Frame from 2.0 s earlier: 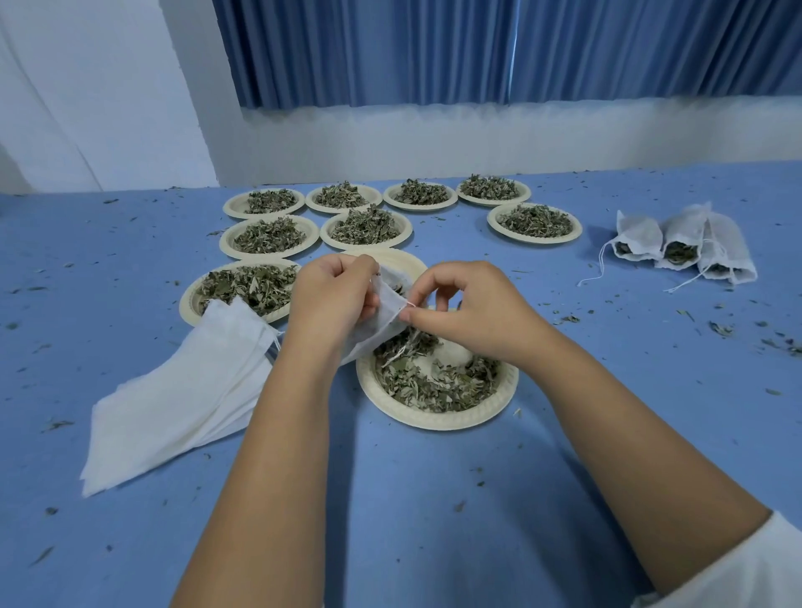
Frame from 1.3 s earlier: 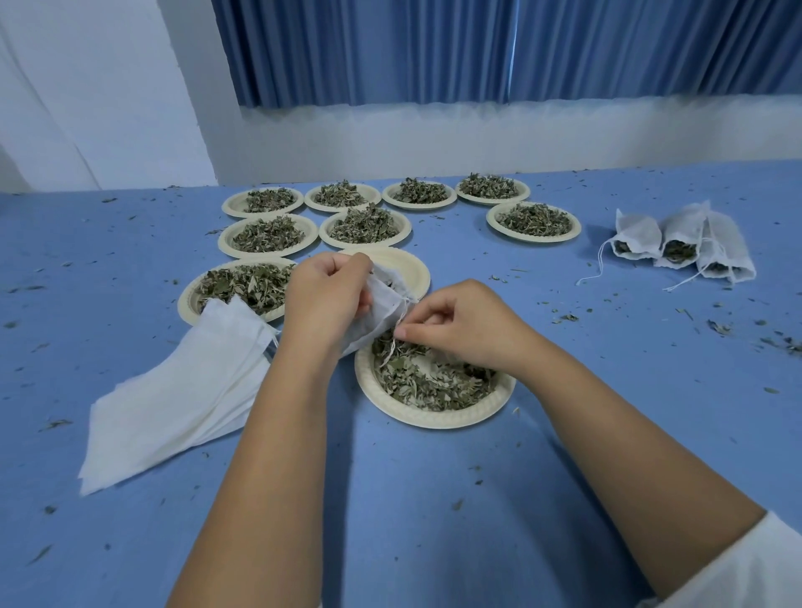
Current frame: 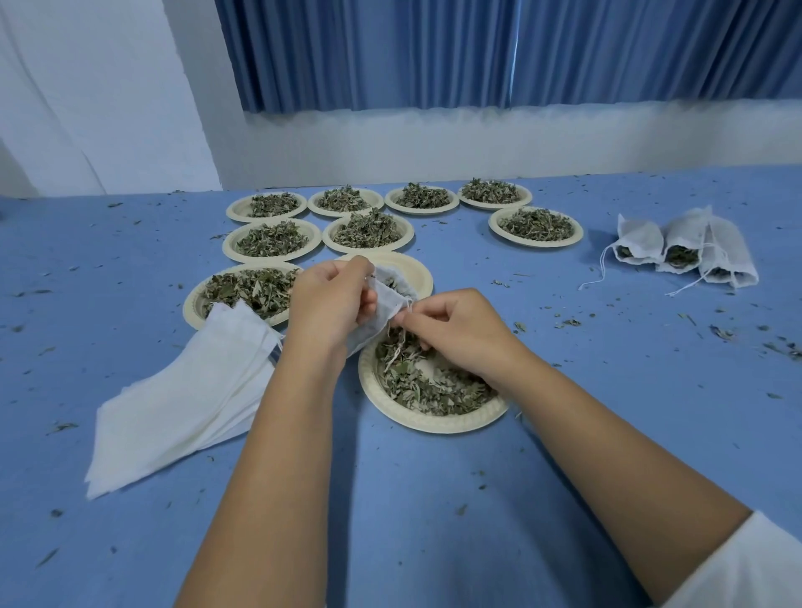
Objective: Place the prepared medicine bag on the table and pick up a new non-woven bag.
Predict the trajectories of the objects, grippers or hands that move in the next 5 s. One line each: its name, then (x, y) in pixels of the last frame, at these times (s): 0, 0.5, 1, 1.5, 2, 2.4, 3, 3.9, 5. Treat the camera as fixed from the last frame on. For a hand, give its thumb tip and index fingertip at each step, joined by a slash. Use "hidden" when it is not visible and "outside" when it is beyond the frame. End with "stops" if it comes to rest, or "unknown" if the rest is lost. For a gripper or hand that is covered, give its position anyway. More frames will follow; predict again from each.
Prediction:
white non-woven drawstring bag: (378, 311) (341, 293) (368, 307) (367, 304) (363, 305) (389, 322) (394, 331) (394, 325) (350, 305)
left hand: (371, 266)/(370, 279) (316, 258)/(316, 271) (350, 263)/(346, 275) (349, 263)/(346, 277) (346, 262)/(344, 273) (392, 276)/(386, 288) (408, 291)/(399, 304) (394, 278)/(390, 294) (345, 256)/(346, 266)
right hand: (395, 315)/(397, 333) (417, 347)/(427, 360) (404, 310)/(411, 315) (397, 321)/(406, 329) (438, 342)/(425, 344) (431, 292)/(430, 301) (403, 301)/(400, 311) (407, 301)/(400, 311) (409, 363)/(386, 333)

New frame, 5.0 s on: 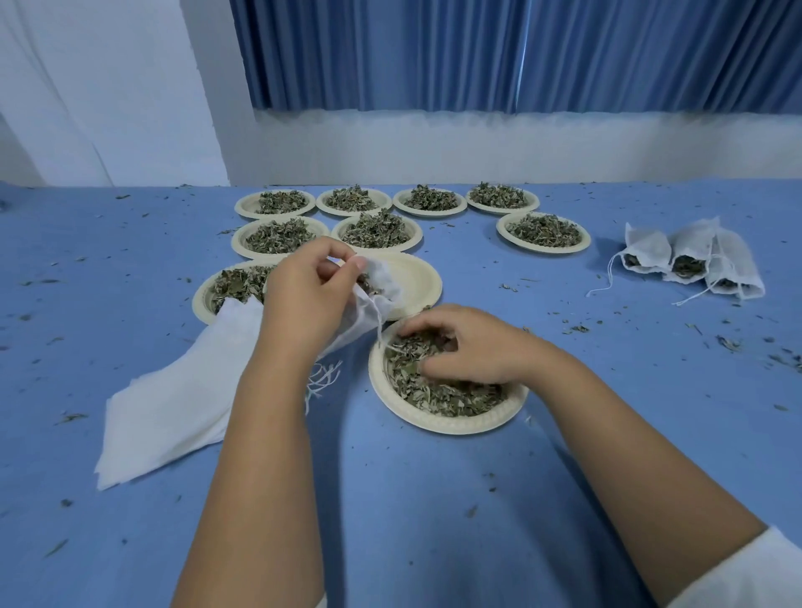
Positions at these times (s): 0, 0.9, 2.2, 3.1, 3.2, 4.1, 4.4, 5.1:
white non-woven drawstring bag: (363, 305) (373, 317) (398, 334) (401, 342) (402, 338) (415, 341) (419, 344) (398, 328)
bunch of dried herb leaves: (436, 376) (425, 358) (434, 305) (440, 328) (433, 323) (465, 390) stops
left hand: (360, 255)/(361, 266) (375, 269)/(378, 281) (403, 288)/(416, 301) (431, 301)/(427, 306) (419, 295)/(420, 303) (439, 302)/(438, 312) (442, 309)/(438, 321) (403, 286)/(410, 295)
right hand: (419, 364)/(397, 333) (404, 369)/(397, 347) (433, 297)/(421, 289) (428, 322)/(425, 308) (431, 312)/(420, 302) (424, 322)/(433, 319) (429, 325)/(439, 318) (402, 341)/(428, 321)

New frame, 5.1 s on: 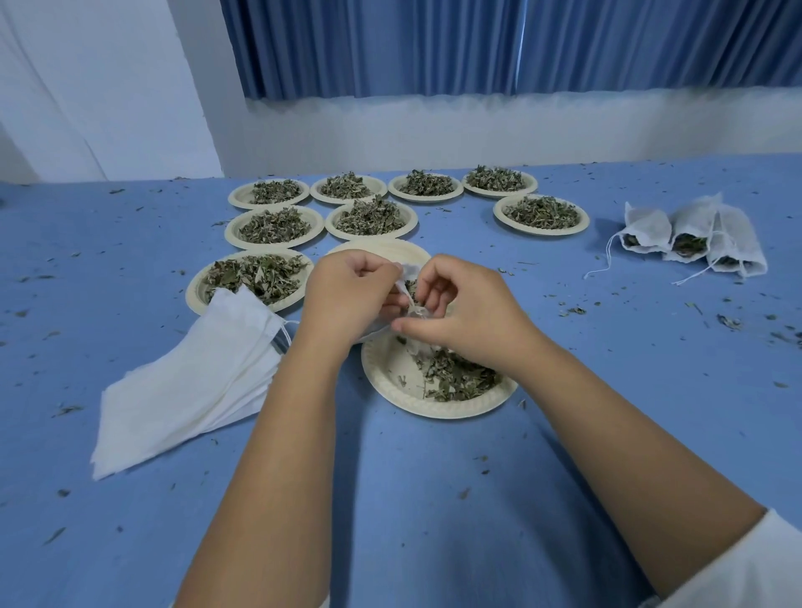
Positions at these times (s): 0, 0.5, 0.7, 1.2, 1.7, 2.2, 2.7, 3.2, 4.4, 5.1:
white non-woven drawstring bag: (390, 313) (384, 314) (390, 301) (388, 319) (392, 315) (400, 315) (390, 291) (364, 272) (371, 280) (373, 281)
bunch of dried herb leaves: (455, 375) (455, 375) (455, 375) (455, 375) (455, 375) (455, 375) (455, 375) (455, 375) (452, 354) (443, 353)
left hand: (394, 271)/(401, 279) (387, 270)/(393, 280) (378, 271)/(385, 276) (408, 276)/(407, 288) (416, 295)/(408, 275) (405, 294)/(410, 282) (376, 268)/(382, 258) (346, 247)/(348, 240) (352, 254)/(360, 250) (353, 259)/(362, 250)
right hand: (393, 326)/(419, 305) (404, 298)/(402, 294) (423, 278)/(420, 281) (408, 302)/(412, 302) (420, 276)/(419, 282) (410, 280)/(413, 287) (414, 320)/(418, 327) (406, 325)/(412, 333) (421, 366)/(411, 342) (422, 329)/(416, 311)

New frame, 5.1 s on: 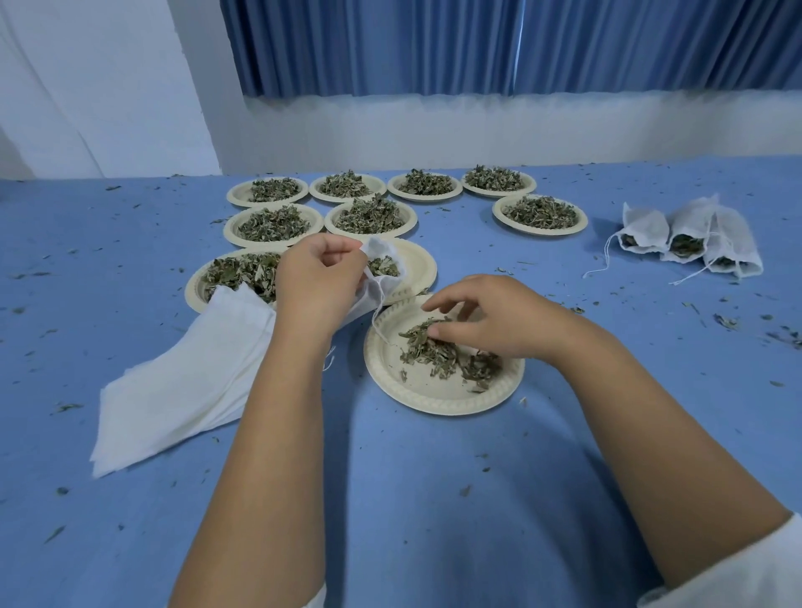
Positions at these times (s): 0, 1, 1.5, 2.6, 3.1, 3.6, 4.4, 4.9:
white non-woven drawstring bag: (375, 280) (372, 279) (371, 279) (380, 293) (378, 299) (385, 302) (405, 324) (402, 322)
bunch of dried herb leaves: (445, 351) (431, 338) (408, 345) (408, 345) (419, 334) (448, 292) (438, 310) (416, 306)
left hand: (355, 258)/(364, 249) (355, 257)/(364, 247) (355, 255)/(364, 247) (351, 272)/(369, 266) (376, 262)/(374, 270) (392, 262)/(386, 270) (427, 284)/(429, 290) (413, 276)/(416, 282)
right hand: (424, 328)/(418, 309) (437, 325)/(432, 337) (364, 314)/(377, 327) (400, 312)/(399, 326) (398, 352)/(389, 320) (421, 288)/(427, 255) (415, 305)/(442, 285) (424, 290)/(409, 287)

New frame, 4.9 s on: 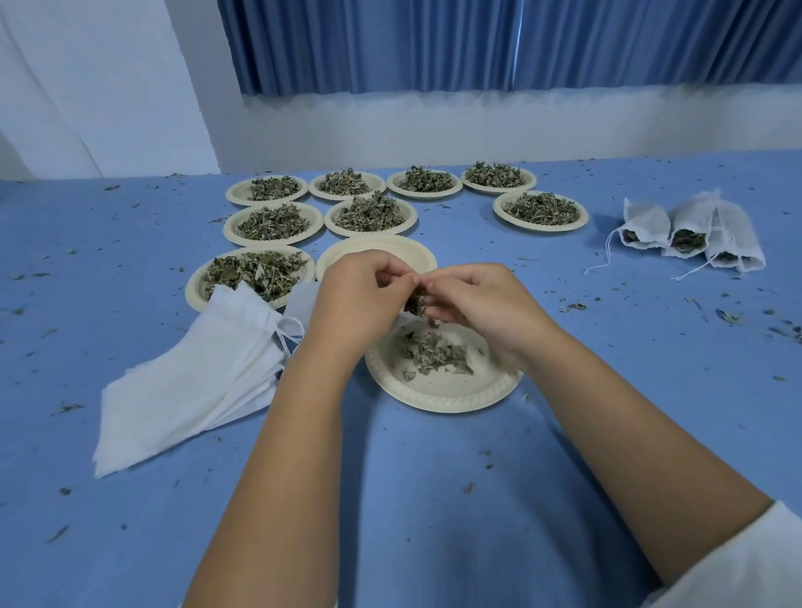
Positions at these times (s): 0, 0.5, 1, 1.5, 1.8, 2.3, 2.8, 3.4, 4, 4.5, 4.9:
white non-woven drawstring bag: (403, 320) (408, 317) (407, 309) (407, 315) (415, 324) (408, 309) (419, 325) (390, 292) (397, 294) stops
bunch of dried herb leaves: (417, 303) (423, 307) (432, 359) (432, 359) (432, 359) (432, 359) (432, 359) (420, 353) (418, 351) (415, 357) (407, 354)
left hand: (414, 274)/(417, 280) (418, 268)/(425, 278) (406, 259)/(412, 269) (413, 264)/(416, 274) (433, 285)/(433, 296) (406, 261)/(410, 271) (428, 280)/(433, 289) (372, 243)/(379, 253) (383, 251)/(388, 259) (387, 255)/(391, 262) (388, 256)/(393, 263)
right hand: (425, 287)/(410, 285) (416, 296)/(412, 292) (415, 283)/(420, 280) (406, 302)/(412, 282) (410, 310)/(416, 300) (417, 289)/(414, 294) (425, 308)/(428, 307) (415, 377)/(402, 326) (406, 372)/(390, 335) (409, 371)/(388, 350) (392, 373)/(369, 343)

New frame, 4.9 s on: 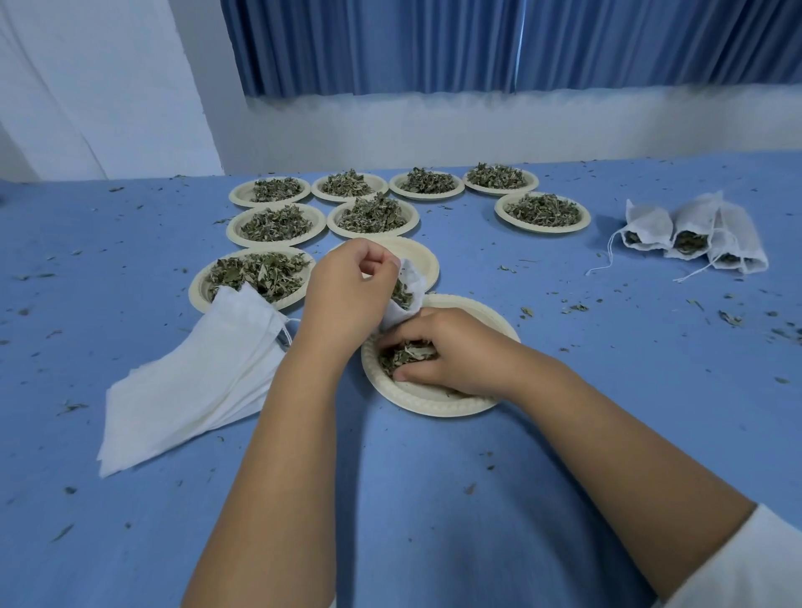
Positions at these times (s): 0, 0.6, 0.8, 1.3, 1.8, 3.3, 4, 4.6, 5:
white non-woven drawstring bag: (401, 298) (390, 294) (400, 298) (411, 316) (406, 304) (410, 312) (414, 310) (416, 304) (425, 313)
bunch of dried herb leaves: (409, 355) (444, 293) (450, 269) (445, 303) (419, 294) hidden hidden hidden hidden
left hand: (390, 257)/(395, 264) (377, 250)/(385, 258) (394, 254)/(399, 264) (420, 278)/(428, 286) (406, 266)/(413, 275) (409, 270)/(415, 280) (420, 266)/(428, 274) (418, 267)/(424, 275) (436, 276)/(442, 286)
right hand: (393, 374)/(371, 344) (410, 299)/(409, 290) (424, 268)/(422, 259) (416, 315)/(428, 306) (431, 292)/(414, 275) (407, 300)/(407, 295) (410, 299)/(417, 301) (411, 299)/(405, 297) (417, 310)/(421, 304)

